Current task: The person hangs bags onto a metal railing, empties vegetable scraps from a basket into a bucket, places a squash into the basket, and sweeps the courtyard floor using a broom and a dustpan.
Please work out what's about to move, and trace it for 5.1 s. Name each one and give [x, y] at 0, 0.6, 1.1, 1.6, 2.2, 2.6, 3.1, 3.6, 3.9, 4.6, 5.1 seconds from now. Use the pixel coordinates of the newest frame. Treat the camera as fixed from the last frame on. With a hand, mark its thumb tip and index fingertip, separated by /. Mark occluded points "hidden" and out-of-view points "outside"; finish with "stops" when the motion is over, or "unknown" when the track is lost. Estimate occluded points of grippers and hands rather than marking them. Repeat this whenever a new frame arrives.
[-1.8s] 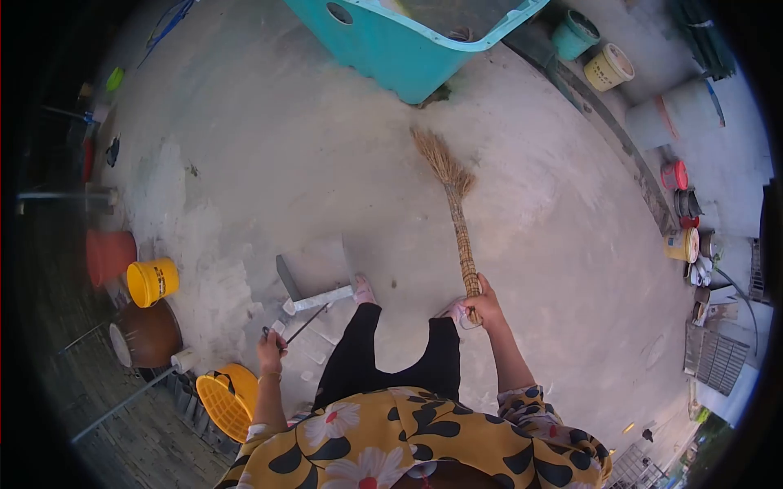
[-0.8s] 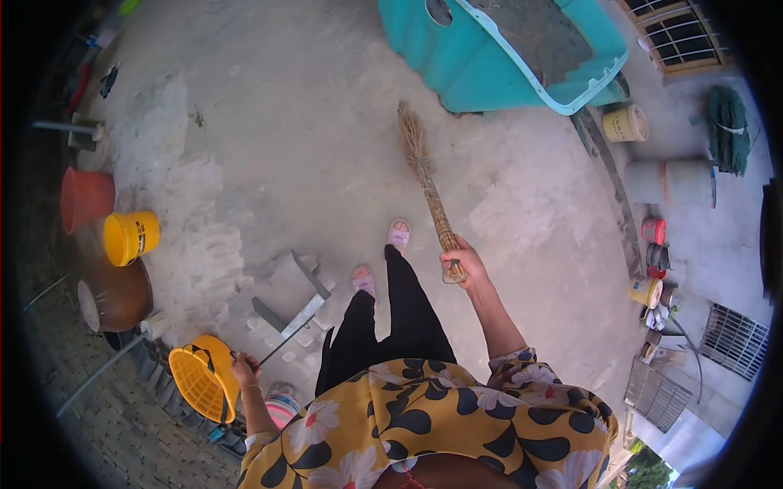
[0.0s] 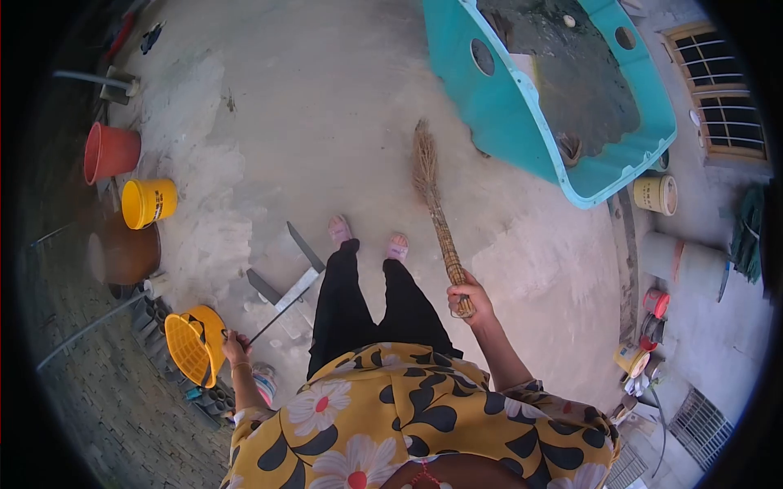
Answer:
straw hand broom: [436, 210] [347, 126] [349, 123] [329, 145] [257, 67] [233, 94] [286, 19] [307, 18] outside [185, 25] outside
long-handled metal dustpan: [286, 270] [235, 208] [201, 177] [210, 180] [207, 183] [203, 177] [243, 179] [294, 168] [271, 155] [171, 113] [175, 78]
left hand: [230, 329]/[238, 333] [192, 251]/[198, 256] [174, 228]/[179, 233] [174, 222]/[178, 228] [174, 231]/[178, 236] [173, 241]/[179, 245] [207, 252]/[216, 251] [253, 255]/[262, 249] [238, 220]/[247, 215] [146, 159]/[152, 159] [126, 116]/[130, 115]
right hand: [453, 290]/[458, 274] [365, 185]/[366, 183] [362, 161]/[362, 164] [328, 159]/[330, 161] [250, 123]/[268, 110] [263, 96]/[264, 95] [340, 22]/[336, 26] [357, 0]/[351, 6] outside [202, 17]/[204, 16] outside

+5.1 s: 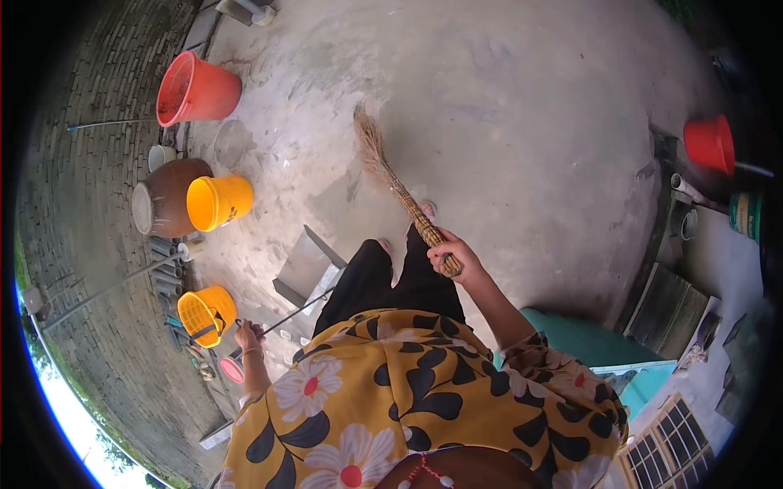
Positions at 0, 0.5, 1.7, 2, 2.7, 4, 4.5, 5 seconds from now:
straw hand broom: [395, 185] [490, 119] [488, 150] [492, 161] [470, 211] [561, 43] outside outside
long-handled metal dustpan: [310, 270] [321, 205] [310, 126] [328, 126] [337, 94] [358, 139] [354, 105] [368, 1]
left hand: [244, 319]/[252, 324] [248, 249]/[254, 255] [255, 146]/[255, 153] [261, 136]/[262, 144] [260, 119]/[260, 128] [284, 182]/[294, 188] [295, 108]/[304, 114] [324, 9]/[332, 11]
right hand: [439, 249]/[432, 233] [509, 185]/[507, 181] [472, 224]/[481, 212] [469, 231]/[480, 220] [478, 203]/[480, 205] [583, 106]/[581, 93] outside outside

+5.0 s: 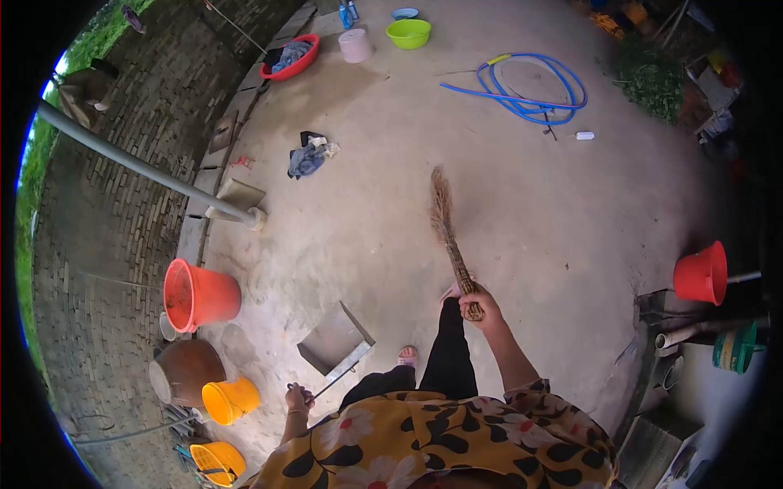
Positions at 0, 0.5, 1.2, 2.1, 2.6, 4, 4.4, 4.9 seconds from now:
straw hand broom: [450, 244] [528, 157] [579, 237] [604, 207] [592, 352] [649, 359] [628, 451] [626, 441]
long-handled metal dustpan: [335, 342] [372, 265] [455, 176] [493, 193] stops
left hand: [296, 382]/[303, 389] [331, 260]/[337, 268] [464, 144]/[466, 150] [508, 146]/[502, 150] [497, 138]/[489, 142] [618, 242]/[614, 241] [624, 286]/[619, 283] [616, 331]/[610, 327]
right hand: [466, 298]/[468, 289] [550, 188]/[547, 189] [555, 275]/[554, 283] [582, 213]/[581, 220] [577, 333]/[577, 337] [630, 386]/[624, 384] [614, 454]/[610, 458] [609, 435]/[608, 441]

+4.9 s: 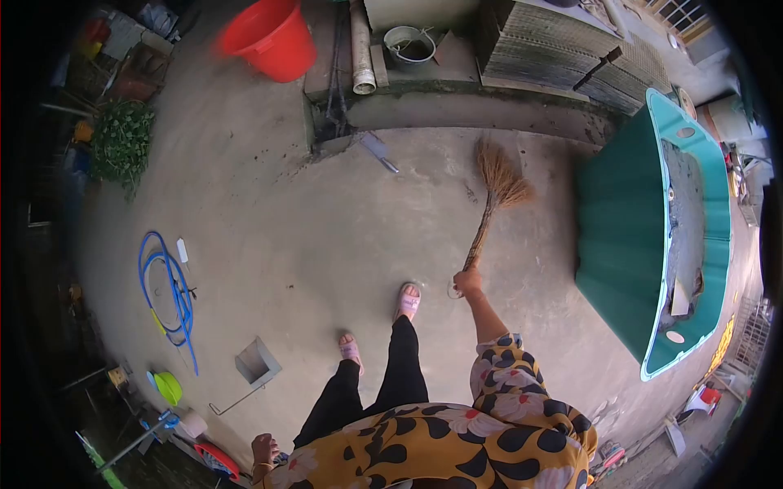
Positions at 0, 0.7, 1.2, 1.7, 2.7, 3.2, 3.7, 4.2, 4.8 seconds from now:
straw hand broom: [489, 209] [319, 182] [193, 230] [194, 95] [143, 46] [163, 13] outside outside outside
left hand: [272, 436]/[273, 435] [287, 425]/[291, 424] [228, 348]/[234, 348] [222, 291]/[220, 299] unknown
right hand: [461, 278]/[479, 259] [337, 262]/[344, 236] [220, 241]/[228, 231] [199, 119]/[199, 118] [143, 58]/[144, 57] [156, 23]/[158, 22] outside outside outside

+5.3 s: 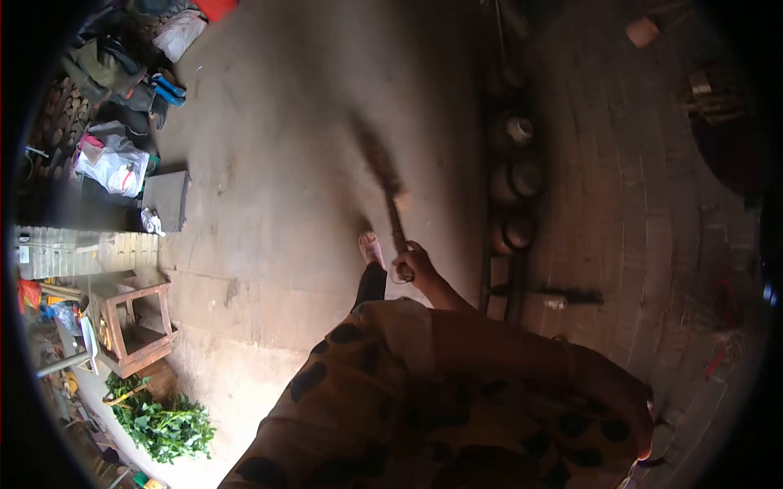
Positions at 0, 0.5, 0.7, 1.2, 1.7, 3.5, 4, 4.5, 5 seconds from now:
straw hand broom: [391, 205] [390, 125] [344, 91] [456, 34] outside outside outside outside outside
left hand: [636, 436]/[632, 431] [333, 118]/[333, 125] [340, 102]/[342, 110] [328, 135]/[328, 136] [325, 39]/[326, 43] outside outside outside outside
right hand: [396, 259]/[401, 247] [366, 161]/[369, 162] [363, 111]/[364, 111] [446, 34]/[449, 34] [382, 0]/[380, 2] outside outside outside outside

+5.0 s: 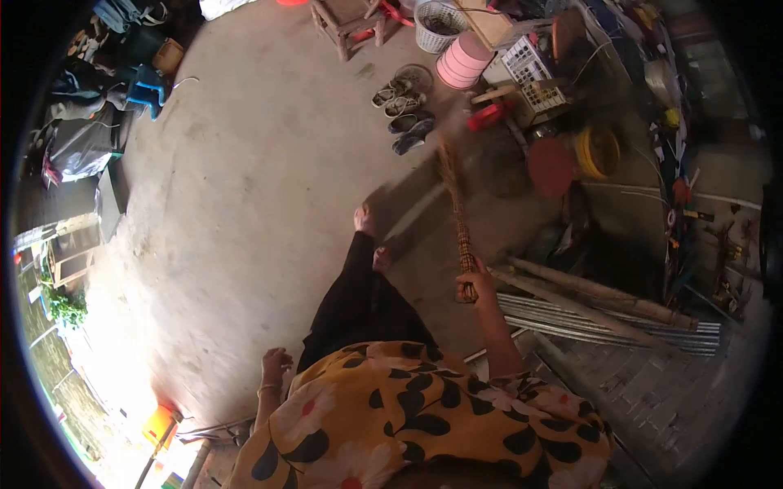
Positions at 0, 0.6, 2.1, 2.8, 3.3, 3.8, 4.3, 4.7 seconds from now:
straw hand broom: [460, 218] [418, 153] [464, 204] [275, 200] [167, 231] [240, 87] [183, 54] [186, 44]
left hand: [284, 349]/[286, 348] [288, 275]/[292, 276] [407, 349]/[407, 348] [330, 376]/[334, 373] [309, 380]/[312, 377] [241, 314]/[245, 312] [200, 231]/[205, 231] [180, 205]/[185, 205]
right hand: [461, 275]/[468, 257] [403, 177]/[408, 180] [492, 239]/[484, 226] [295, 227]/[298, 224] [196, 235]/[195, 229] [247, 117]/[249, 114] [204, 48]/[205, 48] [196, 55]/[197, 53]

